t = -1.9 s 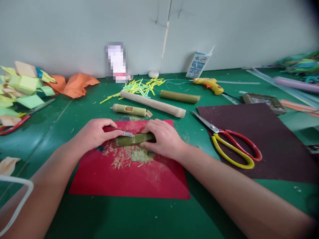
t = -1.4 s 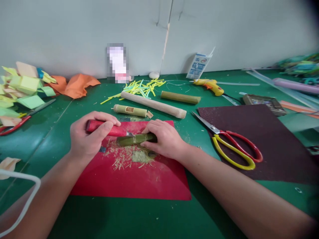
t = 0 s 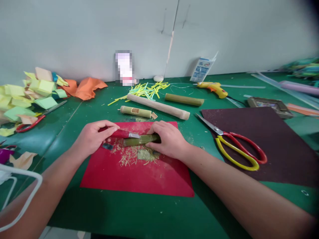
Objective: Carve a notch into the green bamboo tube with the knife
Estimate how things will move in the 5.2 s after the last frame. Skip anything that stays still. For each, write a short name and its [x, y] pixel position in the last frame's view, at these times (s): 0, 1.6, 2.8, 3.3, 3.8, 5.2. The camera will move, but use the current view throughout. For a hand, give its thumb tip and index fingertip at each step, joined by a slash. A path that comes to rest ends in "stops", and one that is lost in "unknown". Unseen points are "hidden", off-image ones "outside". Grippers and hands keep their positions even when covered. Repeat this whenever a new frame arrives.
red-handled carving knife: [118, 133] hidden [121, 145] [124, 145] [128, 146] [120, 128]

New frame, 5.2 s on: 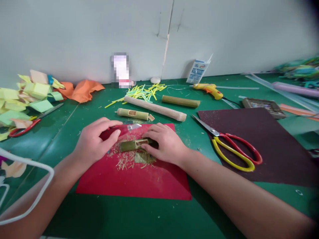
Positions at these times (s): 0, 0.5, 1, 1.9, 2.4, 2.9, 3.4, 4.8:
red-handled carving knife: [116, 131] [131, 116] [121, 128] [125, 129] [129, 126] [119, 132] [111, 129] hidden
left hand: [118, 132]/[122, 126] [131, 111]/[129, 109] [125, 124]/[125, 115] [130, 123]/[127, 125] [130, 117]/[126, 119] [126, 124]/[124, 127] [128, 126]/[123, 127] unknown
right hand: [142, 145]/[143, 140] [144, 148]/[144, 142] [143, 150]/[145, 142] stops

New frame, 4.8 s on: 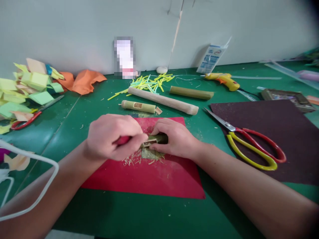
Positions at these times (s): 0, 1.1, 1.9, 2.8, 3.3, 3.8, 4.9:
red-handled carving knife: hidden [130, 128] [125, 135] [133, 125] [128, 141] hidden [131, 132]

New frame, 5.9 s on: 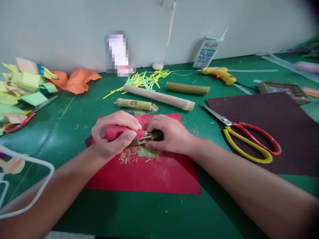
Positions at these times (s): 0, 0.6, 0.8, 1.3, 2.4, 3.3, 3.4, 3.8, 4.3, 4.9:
red-handled carving knife: [124, 133] [123, 131] [122, 132] [122, 133] [126, 128] [129, 124] [130, 124] [131, 129] [133, 129] [134, 131]
left hand: [137, 131]/[138, 129] [134, 123]/[135, 130] [130, 121]/[133, 127] [131, 124]/[133, 130] [135, 118]/[137, 124] [130, 111]/[125, 116] [130, 113]/[123, 119] [138, 122]/[127, 126] [137, 118]/[127, 127] [133, 119]/[125, 127]

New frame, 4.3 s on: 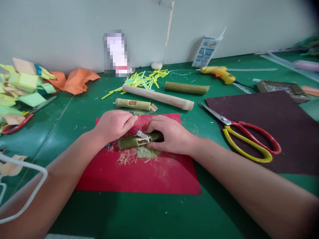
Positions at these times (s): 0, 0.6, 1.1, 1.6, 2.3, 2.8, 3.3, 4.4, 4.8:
red-handled carving knife: [132, 129] [133, 131] [135, 131] [135, 132] [128, 112] [131, 115] [126, 107] [112, 95] [123, 114]
green bamboo tube with notch: [142, 140] [141, 141] [141, 140] [141, 141] [144, 138] [144, 137] [141, 137] [148, 136] [149, 142]
left hand: [136, 118]/[126, 127] [132, 119]/[124, 128] [133, 120]/[125, 128] [133, 120]/[126, 129] [129, 107]/[132, 120] [138, 113]/[135, 123] [120, 102]/[127, 111] [107, 91]/[108, 83] [123, 105]/[122, 102]
right hand: [149, 144]/[150, 137] [148, 144]/[147, 135] [146, 137]/[146, 135] [147, 138]/[150, 140] [152, 128]/[160, 133] [154, 120]/[159, 124] [143, 137]/[148, 133] [149, 142]/[152, 134] [149, 150]/[150, 137]

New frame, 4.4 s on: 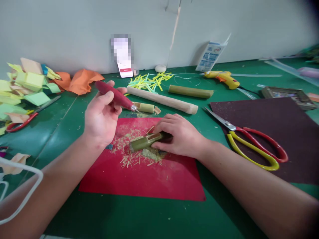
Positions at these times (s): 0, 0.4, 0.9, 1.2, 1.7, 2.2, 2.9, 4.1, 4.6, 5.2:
red-handled carving knife: [118, 98] [128, 116] [135, 123] [134, 123] [136, 122] [140, 124] [126, 116] [142, 168] [151, 174] [132, 168]
green bamboo tube with notch: [152, 139] [152, 146] [152, 147] [151, 148] [150, 148] [150, 150] [151, 146] [183, 123] [172, 124] [159, 127]
left hand: [114, 94]/[114, 86] [128, 107]/[128, 104] [137, 119]/[138, 115] [138, 120]/[139, 118] [146, 116]/[145, 118] [149, 114]/[144, 120] [127, 102]/[129, 107] [159, 179]/[151, 161] [160, 186]/[162, 180] [152, 169]/[155, 166]
right hand: [153, 146]/[155, 137] [152, 154]/[153, 140] [154, 156]/[155, 140] [152, 157]/[156, 142] [151, 156]/[156, 141] [151, 156]/[155, 142] [165, 120]/[170, 126] [191, 109]/[193, 101] [192, 89]/[179, 113] [173, 85]/[164, 116]

